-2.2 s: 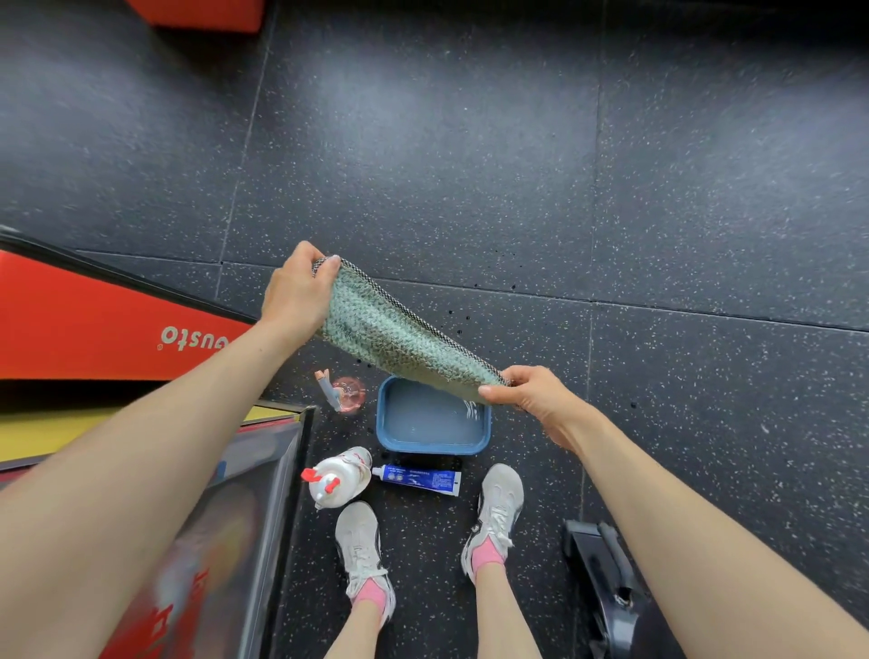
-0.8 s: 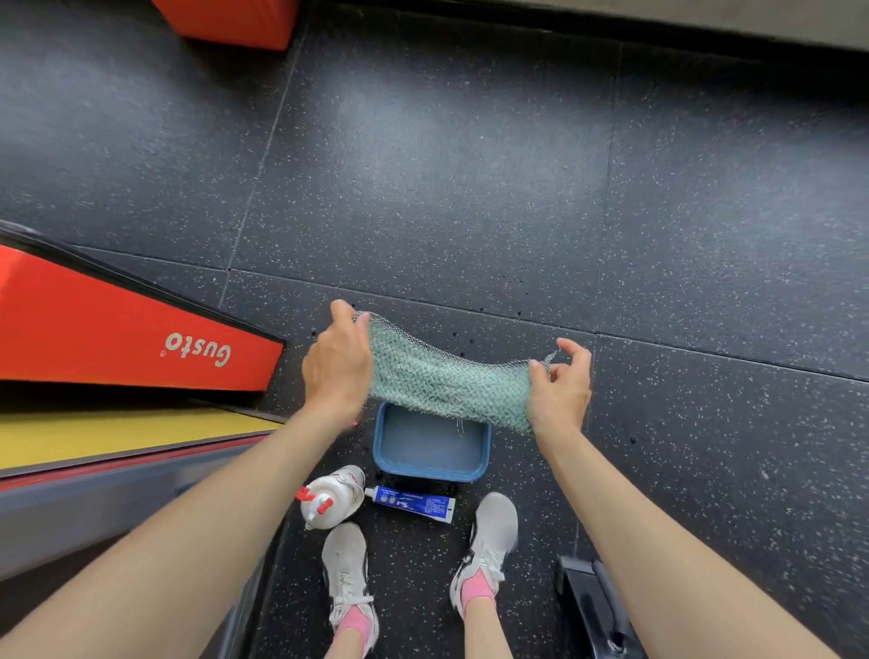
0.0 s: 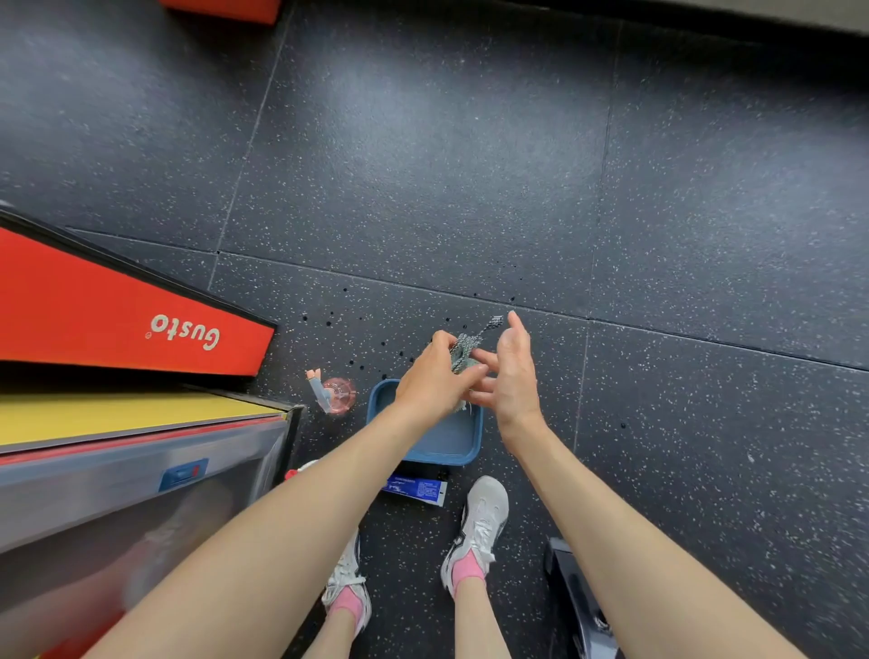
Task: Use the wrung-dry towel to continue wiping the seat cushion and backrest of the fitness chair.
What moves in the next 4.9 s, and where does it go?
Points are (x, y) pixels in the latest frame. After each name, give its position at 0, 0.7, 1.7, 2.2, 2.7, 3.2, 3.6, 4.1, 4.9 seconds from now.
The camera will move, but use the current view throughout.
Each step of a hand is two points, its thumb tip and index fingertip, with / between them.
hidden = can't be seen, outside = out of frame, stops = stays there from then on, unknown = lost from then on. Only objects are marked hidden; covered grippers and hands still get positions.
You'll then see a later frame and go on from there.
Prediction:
green towel: (466, 351) (481, 373) (530, 374) (531, 438) (531, 607) (579, 653) outside outside outside
left hand: (483, 363)/(455, 343) (467, 330)/(473, 333) (489, 372)/(506, 356) (522, 441)/(513, 418) (517, 613)/(520, 588) outside/(569, 642) outside outside/(606, 657) outside
right hand: (506, 327)/(507, 307) (497, 376)/(489, 371) (541, 385)/(550, 368) (549, 437)/(556, 438) (528, 606)/(525, 609) outside outside outside outside

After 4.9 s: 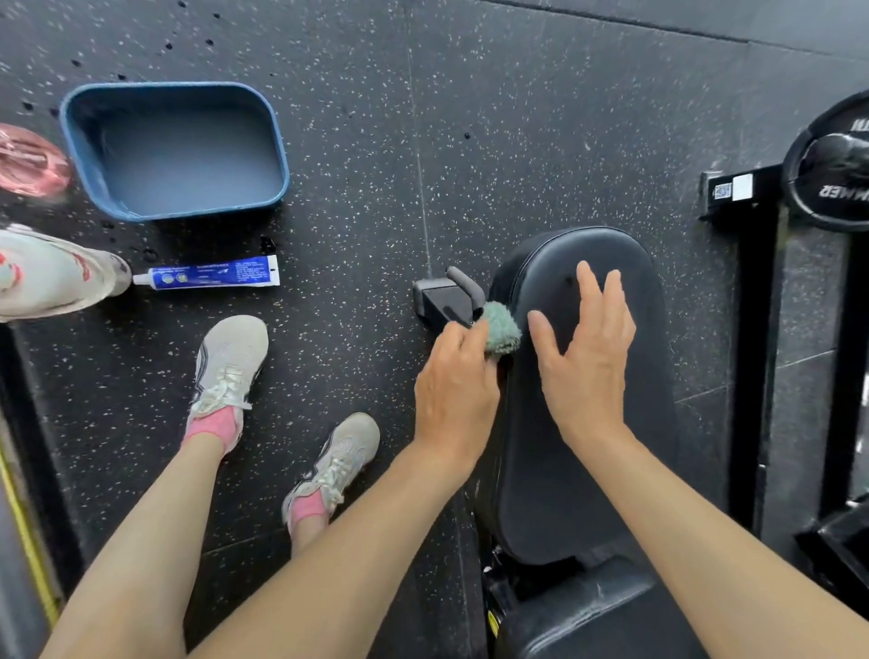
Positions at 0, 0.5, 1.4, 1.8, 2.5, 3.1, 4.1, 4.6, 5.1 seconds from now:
green towel: (498, 330) (456, 271) (453, 309) (488, 256) (498, 242) (510, 253) (492, 369) (490, 426) (485, 540)
left hand: (484, 353)/(491, 323) (429, 288)/(461, 271) (427, 320)/(458, 284) (474, 271)/(506, 241) (501, 258)/(511, 240) (486, 258)/(514, 236) (469, 375)/(491, 351) (470, 429)/(488, 408) (459, 530)/(484, 513)
right hand: (538, 313)/(585, 263) (508, 291)/(564, 248) (503, 285)/(555, 257) (512, 271)/(561, 253) (502, 305)/(566, 235) (536, 286)/(560, 240) (534, 344)/(558, 301) (533, 346)/(559, 303) (512, 447)/(537, 402)

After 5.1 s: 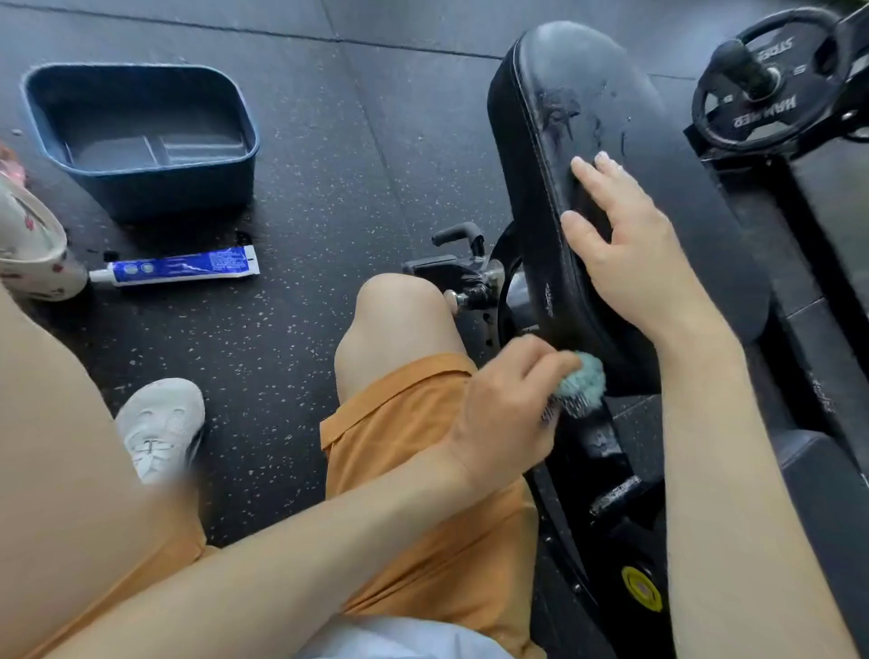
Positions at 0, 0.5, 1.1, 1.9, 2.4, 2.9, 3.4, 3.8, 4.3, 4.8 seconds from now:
green towel: (578, 383) (521, 286) (548, 347) (546, 334) (555, 349) (524, 296) (586, 213) (631, 159) (639, 250) (656, 290)
left hand: (541, 385)/(564, 351) (506, 307)/(513, 275) (518, 373)/(532, 332) (519, 362)/(537, 320) (524, 371)/(547, 327) (511, 311)/(515, 282) (544, 214)/(585, 182) (595, 142)/(612, 136) (599, 220)/(636, 230) (618, 249)/(655, 276)
right hand: (568, 213)/(575, 154) (579, 253)/(590, 197) (580, 258)/(588, 203) (578, 261)/(588, 204) (582, 259)/(590, 202) (579, 270)/(584, 215) (694, 257)/(686, 222) (679, 262)/(690, 239) (687, 248)/(700, 229) (748, 240)/(738, 216)

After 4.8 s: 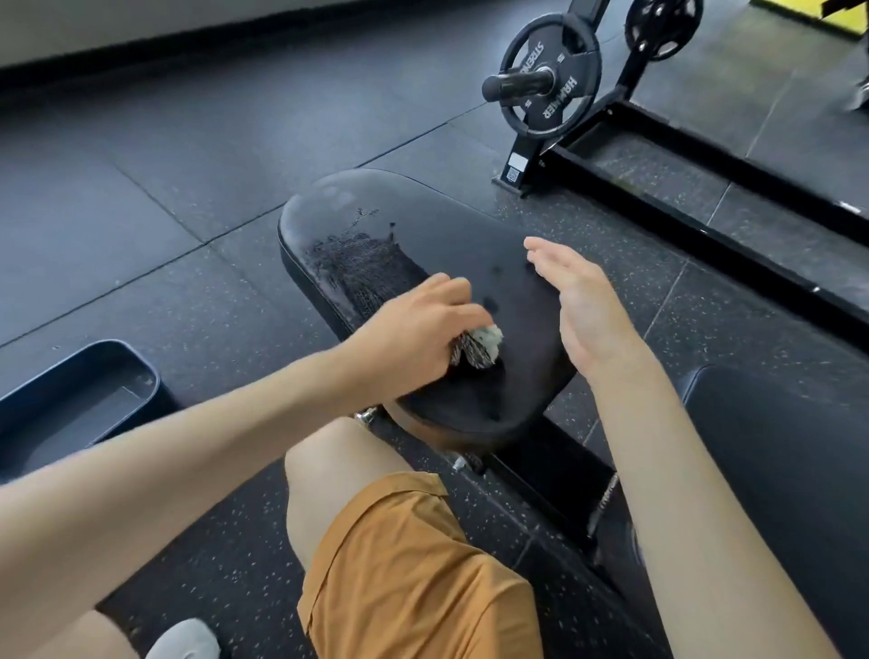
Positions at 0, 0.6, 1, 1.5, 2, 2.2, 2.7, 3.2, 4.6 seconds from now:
green towel: (477, 345) (528, 374) (550, 378) (552, 315) (579, 287) (588, 305) (531, 212) (535, 241) (403, 193)
left hand: (421, 335)/(474, 331) (479, 347)/(531, 357) (510, 345)/(556, 360) (514, 289)/(556, 301) (548, 264)/(586, 272) (549, 281)/(593, 294) (499, 206)/(513, 193) (497, 231)/(524, 222) (368, 200)/(392, 179)
right hand: (531, 260)/(518, 243) (615, 224)/(583, 231) (625, 242)/(590, 256) (626, 241)/(587, 256) (647, 255)/(600, 270) (653, 250)/(603, 266) (634, 262)/(602, 271) (554, 271)/(571, 244) (547, 270)/(561, 242)

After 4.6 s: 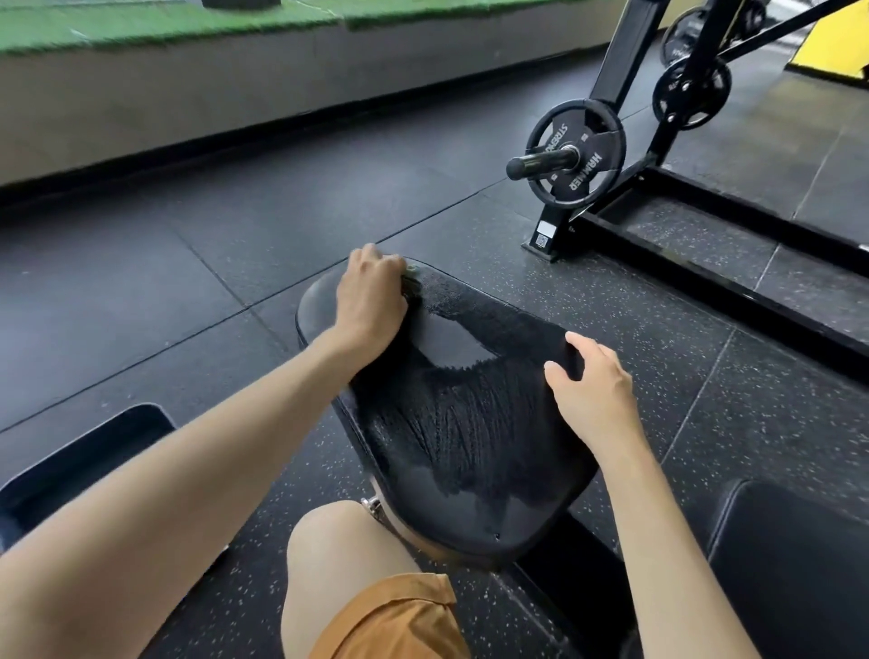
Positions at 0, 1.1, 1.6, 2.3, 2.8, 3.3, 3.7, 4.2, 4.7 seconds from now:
green towel: (409, 281) (367, 306) (342, 315) (361, 260) (353, 398) (440, 396) (485, 372) (565, 408) (591, 363)
left hand: (373, 290)/(399, 268) (324, 312)/(353, 294) (303, 326)/(332, 304) (323, 263)/(358, 248) (302, 403)/(360, 379) (387, 401)/(434, 379) (440, 374)/(483, 346) (512, 393)/(577, 394) (548, 344)/(603, 347)
right hand: (552, 360)/(567, 329) (502, 380)/(507, 349) (494, 385)/(503, 354) (489, 376)/(489, 340) (511, 368)/(509, 338) (588, 381)/(587, 352) (608, 376)/(601, 386) (635, 355)/(615, 352) (644, 356)/(616, 356)

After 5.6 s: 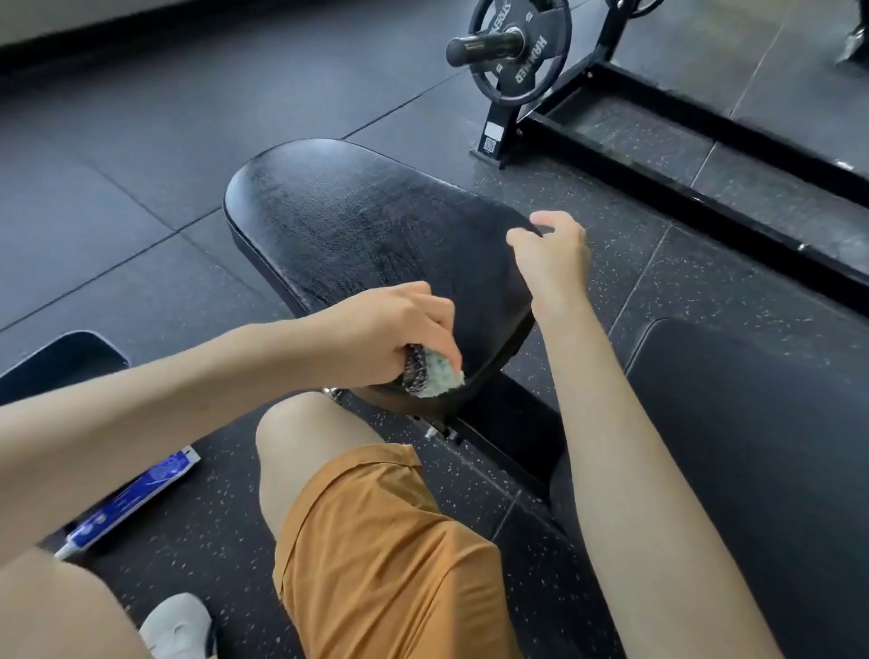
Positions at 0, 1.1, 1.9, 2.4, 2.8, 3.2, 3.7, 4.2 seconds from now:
green towel: (432, 372) hidden hidden (460, 455) (456, 430) (452, 407) (327, 373) (295, 219)
left hand: (387, 344)/(457, 370) (477, 401)/(463, 412) (493, 390)/(481, 405) (428, 414)/(425, 418) (515, 369)/(506, 385) (438, 413)/(437, 412) (301, 365)/(324, 341) (257, 236)/(290, 214)
right hand: (523, 231)/(538, 211) (552, 233)/(542, 238) (519, 262)/(524, 268) (535, 257)/(533, 261) (561, 249)/(533, 253) (536, 249)/(537, 256) (529, 260)/(530, 263) (543, 256)/(564, 243)

